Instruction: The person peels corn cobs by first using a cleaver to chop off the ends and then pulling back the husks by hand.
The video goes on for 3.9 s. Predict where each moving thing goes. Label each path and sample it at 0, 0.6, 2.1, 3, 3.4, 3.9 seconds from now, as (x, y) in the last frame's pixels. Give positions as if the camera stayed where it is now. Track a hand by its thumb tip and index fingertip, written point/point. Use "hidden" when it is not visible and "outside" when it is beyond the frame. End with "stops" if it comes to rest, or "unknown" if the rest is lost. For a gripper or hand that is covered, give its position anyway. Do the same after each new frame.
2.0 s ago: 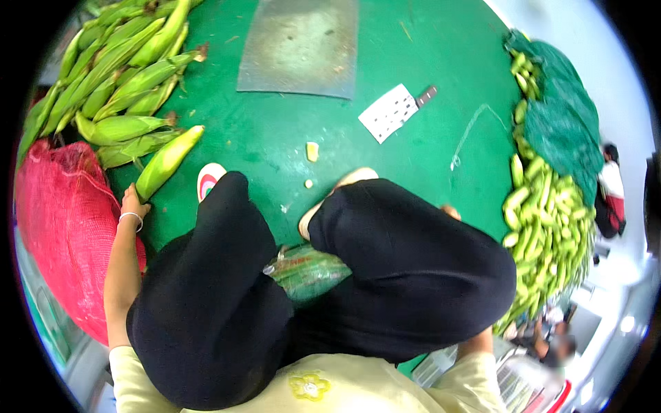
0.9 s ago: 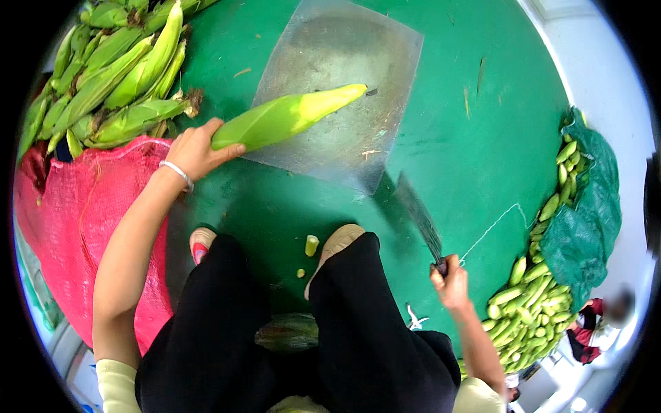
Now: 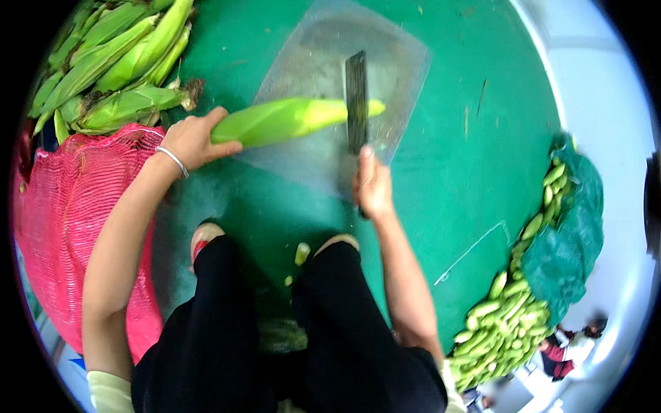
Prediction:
cleaver with patterned blade and dark handle: (357, 114) (368, 93) (313, 85) stops
ear of corn in green husk: (284, 121) (307, 70) (249, 171) (199, 154) (222, 154) (301, 191)
left hand: (234, 147)/(220, 119) (314, 118)/(270, 74) (257, 214)/(240, 136) (175, 167)/(175, 140) (189, 157)/(195, 141) (291, 168)/(297, 165)
right hand: (367, 135)/(359, 156) (372, 137)/(353, 163) (261, 198)/(273, 167) (205, 187)/(213, 172) (232, 198)/(235, 157) (360, 169)/(350, 175)

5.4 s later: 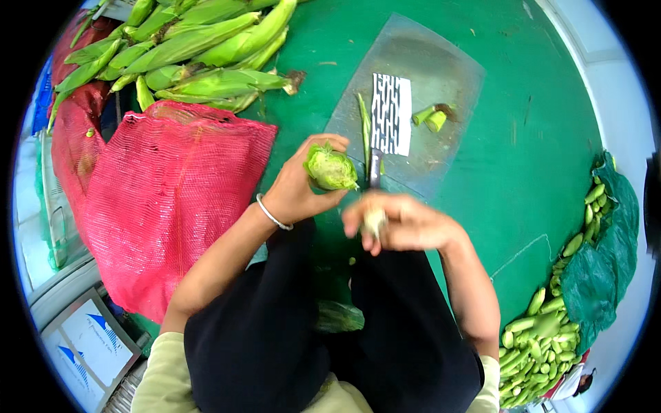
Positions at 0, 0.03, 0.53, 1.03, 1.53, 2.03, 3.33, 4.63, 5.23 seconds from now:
cleaver with patterned blade and dark handle: (389, 123) (389, 123) (389, 123) (389, 123) (389, 123) (389, 123) (417, 119) (466, 135) (352, 214)
ear of corn in green husk: (329, 169) (325, 171) (352, 168) (489, 125) (463, 110) stops
ear of corn in green husk: hidden hidden hidden hidden hidden (209, 59) (358, 124) (267, 75) (399, 103)
left hand: (338, 192)/(345, 153) (336, 189)/(340, 149) (269, 70)/(271, 62) (178, 80)/(175, 59) (176, 79)/(175, 55) (207, 82)/(198, 52) (308, 153)/(307, 118) (205, 92)/(206, 49) (404, 95)/(437, 79)
right hand: (373, 217)/(347, 202) (372, 227)/(348, 208) (365, 214)/(380, 175) (488, 155)/(499, 148) (448, 191)/(476, 178) (424, 148)/(434, 142) (426, 158)/(426, 176) (460, 185)/(456, 201) (383, 258)/(393, 258)

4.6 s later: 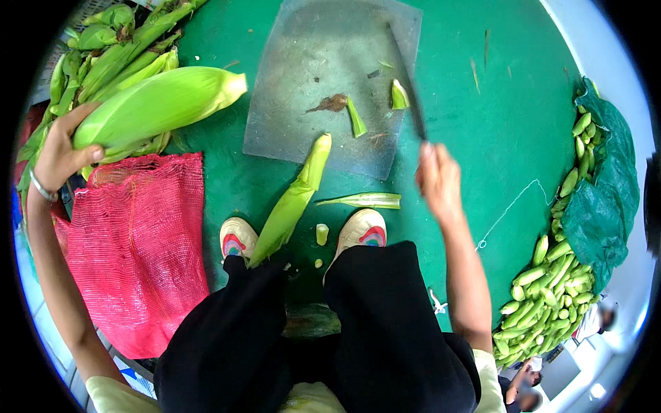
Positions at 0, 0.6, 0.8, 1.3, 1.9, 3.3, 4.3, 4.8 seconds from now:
cleaver with patterned blade and dark handle: (409, 91) (296, 215) (337, 203) (362, 84) (371, 113) (360, 139) (337, 93) (317, 141)
ear of corn in green husk: (157, 106) (313, 77) (329, 62) (299, 117) (249, 143) hidden hidden hidden
ear of corn in green husk: hidden hidden hidden hidden hidden (209, 120) (278, 114) (210, 181)
cut corn stalk end with husk attached: hidden hidden hidden hidden hidden hidden (351, 89) (273, 181)
left hand: (101, 158)/(97, 109) (318, 65)/(354, 34) (301, 98)/(314, 50) (260, 151)/(280, 99) (242, 183)/(232, 136) (174, 183)/(147, 144) (266, 148)/(258, 137) (190, 202)/(215, 195)
right hand: (413, 155)/(415, 172) (339, 257)/(355, 251) (371, 251)/(380, 246) (387, 142)/(382, 165) (397, 156)/(393, 181) (385, 215)/(388, 223) (359, 134)/(361, 160) (357, 194)/(358, 216)

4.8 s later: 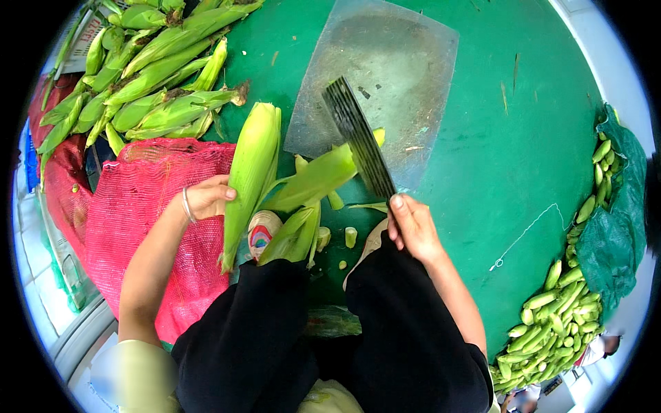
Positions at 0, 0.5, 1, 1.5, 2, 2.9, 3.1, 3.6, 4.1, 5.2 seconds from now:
cleaver with patterned blade and dark handle: (362, 145) (347, 169) (297, 224) (375, 168) (394, 203) (401, 101) (390, 103) (360, 119) stops
ear of corn in green husk: (251, 170) (236, 171) (176, 118) (350, 92) (366, 113) (339, 108) (299, 117) (293, 177) (287, 163) (293, 218)
cut corn stalk end with husk attached: (320, 176) (319, 176) (333, 171) stops
left hand: (230, 187)/(253, 185) (223, 186)/(226, 178) (122, 136)/(183, 144) (351, 77)/(378, 78) (351, 150)/(345, 103) (316, 135)/(332, 93) (287, 167)/(280, 112) (300, 196)/(294, 149) (318, 208)/(322, 169) (263, 132)/(297, 153)
right hand: (395, 198)/(392, 220) (384, 214)/(387, 239) (330, 254)/(346, 253) (385, 214)/(400, 220) (426, 272)/(434, 264) (416, 138)/(412, 160) (405, 147)/(416, 159) (308, 182)/(328, 209) (299, 199)/(303, 203) (297, 240)/(320, 241)

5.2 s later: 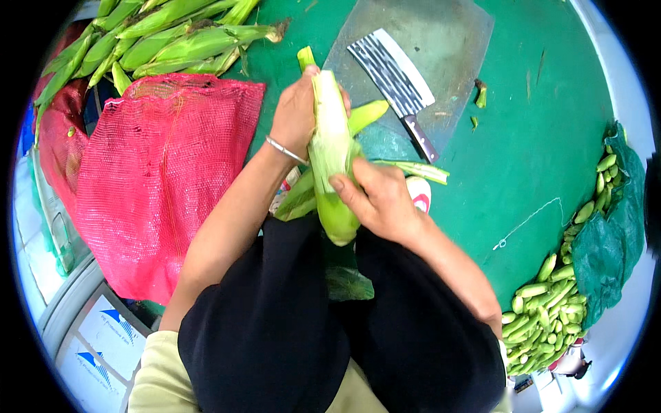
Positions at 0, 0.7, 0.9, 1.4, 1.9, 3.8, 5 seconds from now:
ear of corn in green husk: (334, 160) (353, 176) (362, 206) (382, 203) (389, 166) (319, 146) outside
cut corn stalk end with husk attached: (362, 118) (362, 118) (362, 118) (362, 118) (362, 118) (362, 118) (331, 138)
left hand: (311, 66)/(342, 95) (348, 146)/(351, 142) (360, 174)/(358, 172) (387, 202)/(387, 182) (385, 190)/(352, 184) (346, 195)/(339, 135) (338, 194)/(348, 135)
right hand: (337, 184)/(360, 187) (362, 171)/(366, 146) (373, 193)/(374, 185) (418, 179)/(413, 185) (408, 175)/(399, 180) (425, 174)/(419, 205) (504, 101)/(513, 88)

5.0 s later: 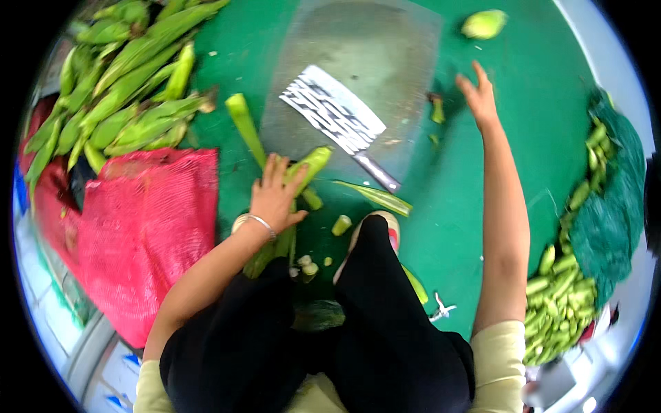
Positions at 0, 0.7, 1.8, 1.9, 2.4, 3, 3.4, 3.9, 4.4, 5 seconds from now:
cleaver with patterned blade and dark handle: (338, 117) (338, 117) (338, 117) (338, 117) (356, 105) (365, 102) (387, 108) (363, 74) (568, 9) (373, 87)
ear of corn in green husk: hidden hidden (139, 176) (139, 176) (139, 176) (132, 158) (146, 208) (257, 102) (285, 88) (250, 108)
cut corn stalk end with husk attached: (271, 251) (240, 259) hidden hidden hidden hidden hidden hidden hidden hidden
cut corn stalk end with husk attached: (303, 172) (240, 195) hidden hidden hidden hidden hidden hidden hidden hidden
long green husk leaf: (248, 129) (191, 183) hidden hidden hidden hidden hidden hidden hidden hidden
left hand: (315, 223)/(315, 169) (239, 210)/(238, 173) (246, 361)/(239, 354) (258, 360)/(254, 353) (270, 331)/(270, 330) (159, 140)/(156, 171) (162, 229)/(184, 232) (243, 140)/(222, 138) (272, 109)/(250, 111) (226, 154)/(239, 147)
right hand: (471, 103)/(480, 87) (291, 259)/(273, 231) outside outside (422, 177)/(431, 147) (389, 162)/(401, 154) (394, 181)/(403, 187) (381, 153)/(397, 169) (521, 86)/(458, 111) (388, 131)/(385, 164)

